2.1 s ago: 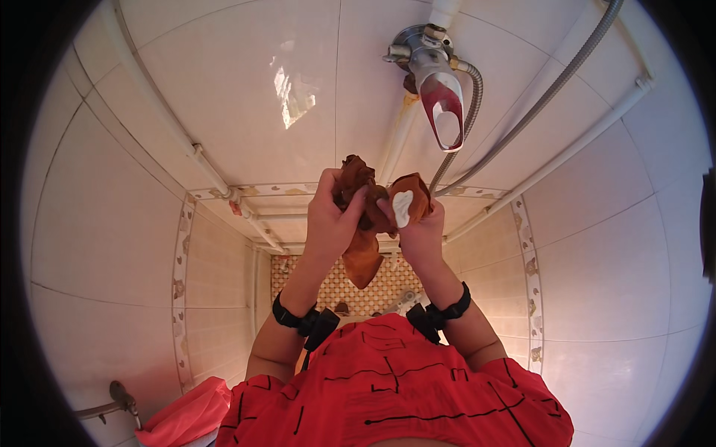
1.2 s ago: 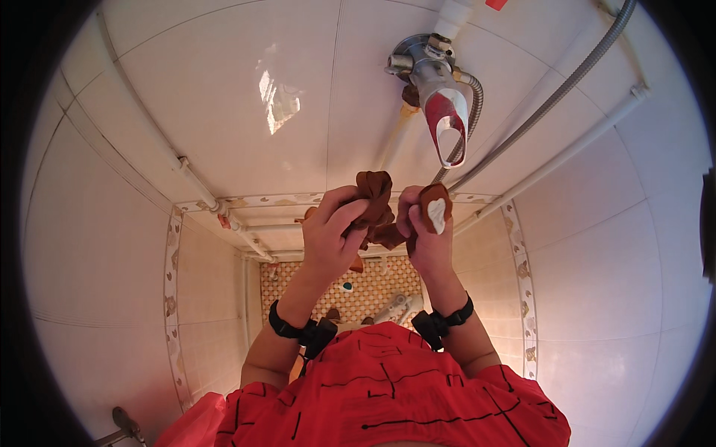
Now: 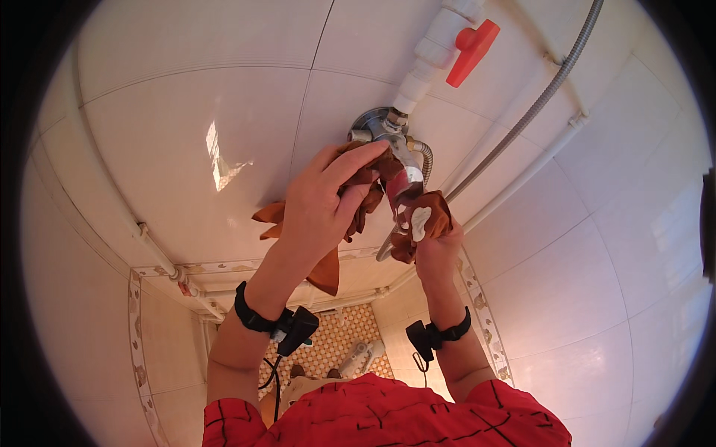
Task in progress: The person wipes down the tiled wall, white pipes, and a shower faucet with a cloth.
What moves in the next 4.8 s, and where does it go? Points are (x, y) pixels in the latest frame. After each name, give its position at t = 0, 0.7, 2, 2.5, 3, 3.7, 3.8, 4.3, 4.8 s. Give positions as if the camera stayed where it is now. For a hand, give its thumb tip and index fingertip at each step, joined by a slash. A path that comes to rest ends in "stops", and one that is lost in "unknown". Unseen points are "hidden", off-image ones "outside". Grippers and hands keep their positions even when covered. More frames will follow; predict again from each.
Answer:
brown cloth: (352, 203) (366, 177) (350, 191) (344, 187) (316, 216) (309, 191) (289, 193) (299, 183) (316, 180)
brown cloth with white patch: (422, 221) (413, 232) (420, 233) (436, 233) (434, 234) (427, 234) (423, 235) (418, 232) (414, 235)
left hand: (364, 183)/(382, 147) (375, 181)/(399, 157) (371, 180)/(395, 152) (367, 185)/(377, 154) (365, 178)/(361, 157) (340, 143)/(362, 137) (315, 141)/(335, 135) (305, 144)/(323, 138) (343, 125)/(346, 117)
right hand: (417, 221)/(412, 202) (402, 218)/(401, 202) (410, 217)/(407, 213) (427, 219)/(422, 213) (427, 218)/(421, 206) (423, 223)/(412, 217) (418, 223)/(405, 217) (411, 223)/(402, 213) (408, 225)/(397, 211)

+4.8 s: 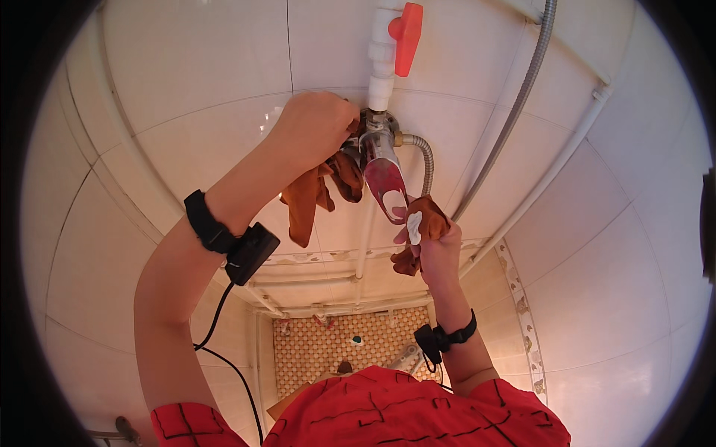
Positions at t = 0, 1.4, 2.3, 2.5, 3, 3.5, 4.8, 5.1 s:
brown cloth: (322, 179) (317, 174) (297, 183) (278, 180) (289, 184) (294, 171) (308, 173) (312, 174)
brown cloth with white patch: (421, 227) (452, 265) (460, 268) (462, 272) (468, 274) (471, 276) (465, 277) (465, 280)
left hand: (341, 130)/(344, 123) (333, 120)/(333, 115) (330, 137)/(343, 129) (307, 140)/(315, 135) (303, 147)/(318, 137) (313, 135)/(327, 126) (334, 123)/(341, 113) (334, 133)/(342, 126)
right hand: (413, 217)/(405, 205) (446, 256)/(442, 247) (453, 261)/(449, 249) (455, 264)/(452, 251) (462, 268)/(458, 254) (464, 271)/(461, 256) (461, 270)/(456, 259) (462, 275)/(459, 262)

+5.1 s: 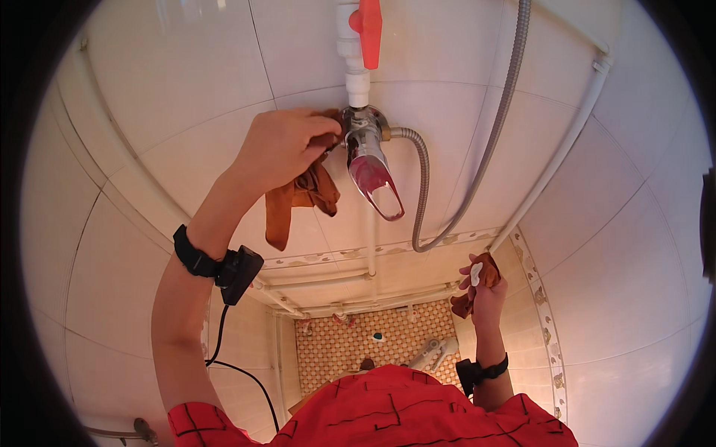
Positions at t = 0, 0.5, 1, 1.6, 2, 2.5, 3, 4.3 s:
brown cloth: (305, 181) (280, 179) (290, 180) (276, 195) (314, 180) (309, 180) (306, 187) (310, 233)
brown cloth with white patch: (479, 275) (474, 271) (485, 272) (485, 274) (478, 273) (481, 276) (484, 275) (357, 264)
left hand: (323, 137)/(331, 128) (292, 119)/(299, 107) (317, 130)/(317, 126) (301, 146)/(307, 139) (326, 138)/(336, 128) (320, 144)/(331, 136) (318, 141)/(333, 130) (271, 216)/(273, 204)
right hand: (475, 270)/(471, 257) (472, 263)/(465, 254) (481, 265)/(477, 251) (481, 268)/(476, 255) (475, 271)/(470, 256) (477, 270)/(473, 256) (479, 270)/(477, 256) (336, 259)/(345, 228)

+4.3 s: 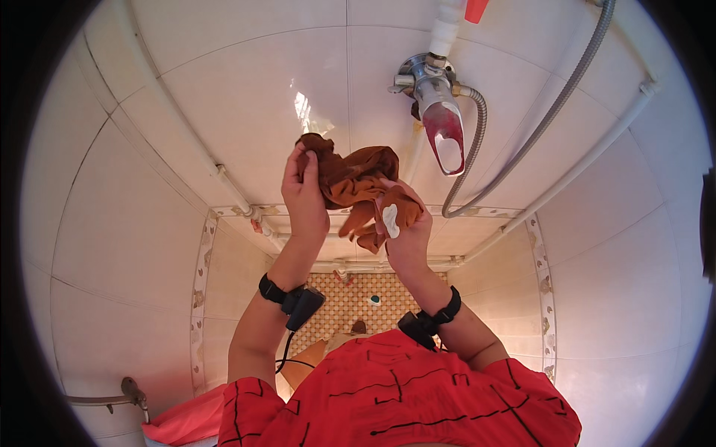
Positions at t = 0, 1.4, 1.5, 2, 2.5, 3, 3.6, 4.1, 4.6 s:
brown cloth: (349, 177) (366, 100) (364, 109) (363, 98) (334, 90) (352, 114) (377, 137) (400, 118) (399, 112)
brown cloth with white patch: (394, 217) (459, 266) (466, 268) (472, 269) (494, 280) (495, 276) (490, 272) (501, 274) (499, 267)
left hand: (309, 153)/(311, 142) (384, 81)/(409, 69) (384, 80)/(410, 74) (384, 81)/(408, 74) (366, 67)/(379, 64) (385, 78)/(405, 70) (372, 105)/(371, 95) (410, 102)/(395, 96) (407, 101)/(390, 91)
right hand: (373, 208)/(387, 177) (458, 265)/(461, 241) (467, 267)/(470, 242) (474, 266)/(480, 241) (496, 275)/(506, 254) (496, 272)/(505, 251) (493, 267)/(500, 248) (505, 270)/(509, 249) (503, 263)/(508, 241)

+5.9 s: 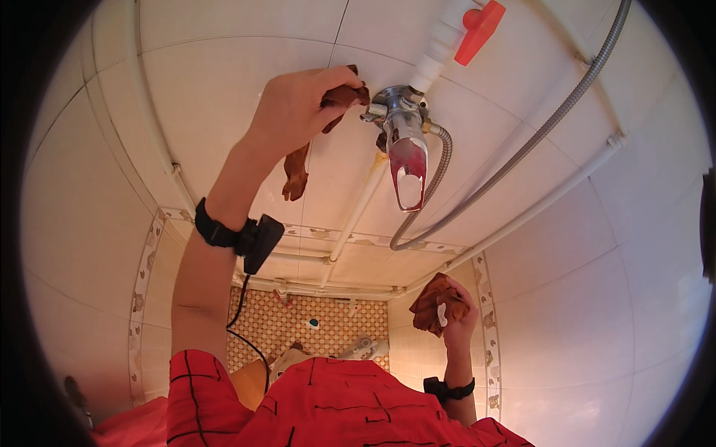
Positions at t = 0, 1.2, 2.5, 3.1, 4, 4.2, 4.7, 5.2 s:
brown cloth: (324, 117) (345, 133) (346, 142) (369, 135) (336, 83) (334, 116) outside (316, 200)
brown cloth with white patch: (437, 304) (427, 305) (421, 309) (425, 314) (427, 305) (426, 304) (425, 303) (417, 303)
left hand: (346, 102)/(354, 87) (359, 101)/(358, 95) (369, 99)/(371, 94) (385, 107)/(405, 103) (345, 82)/(364, 71) (343, 89)/(358, 83) outside (316, 197)/(333, 181)
right hand: (441, 304)/(446, 281) (431, 303)/(436, 284) (422, 312)/(431, 288) (428, 316)/(436, 297) (431, 306)/(436, 288) (428, 303)/(433, 285) (428, 300)/(432, 282) (424, 299)/(426, 280)

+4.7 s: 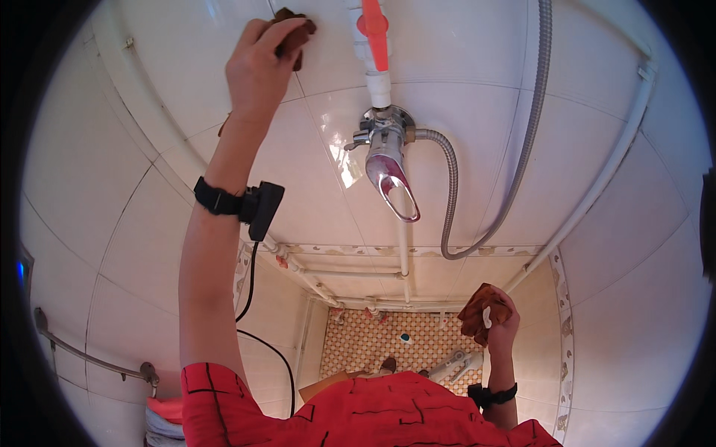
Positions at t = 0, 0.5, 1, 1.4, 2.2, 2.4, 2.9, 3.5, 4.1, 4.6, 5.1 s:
brown cloth: (291, 36) (357, 224) (331, 127) (340, 153) (378, 183) (356, 165) (324, 143) (346, 155) (317, 107) (313, 75) (228, 17)
brown cloth with white patch: (483, 313) (475, 313) (486, 311) (495, 314) (495, 315) (497, 315) (498, 315) (490, 307) (495, 309) (483, 308) (490, 307)
left hand: (295, 44)/(302, 22) (357, 221)/(367, 205) (332, 129)/(332, 106) (337, 148)/(337, 125) (381, 176)/(379, 161) (356, 159)/(351, 141) (326, 141)/(326, 126) (341, 129)/(357, 113) (314, 80)/(327, 59) (306, 70)/(313, 48) outside
right hand: (487, 309)/(490, 290) (482, 309)/(483, 289) (491, 305)/(494, 286) (504, 309)/(506, 291) (502, 312)/(501, 289) (503, 311)/(503, 289) (503, 312)/(507, 291) (494, 304)/(500, 283) (504, 305)/(505, 287) (488, 305)/(494, 285) (500, 306)/(498, 289)

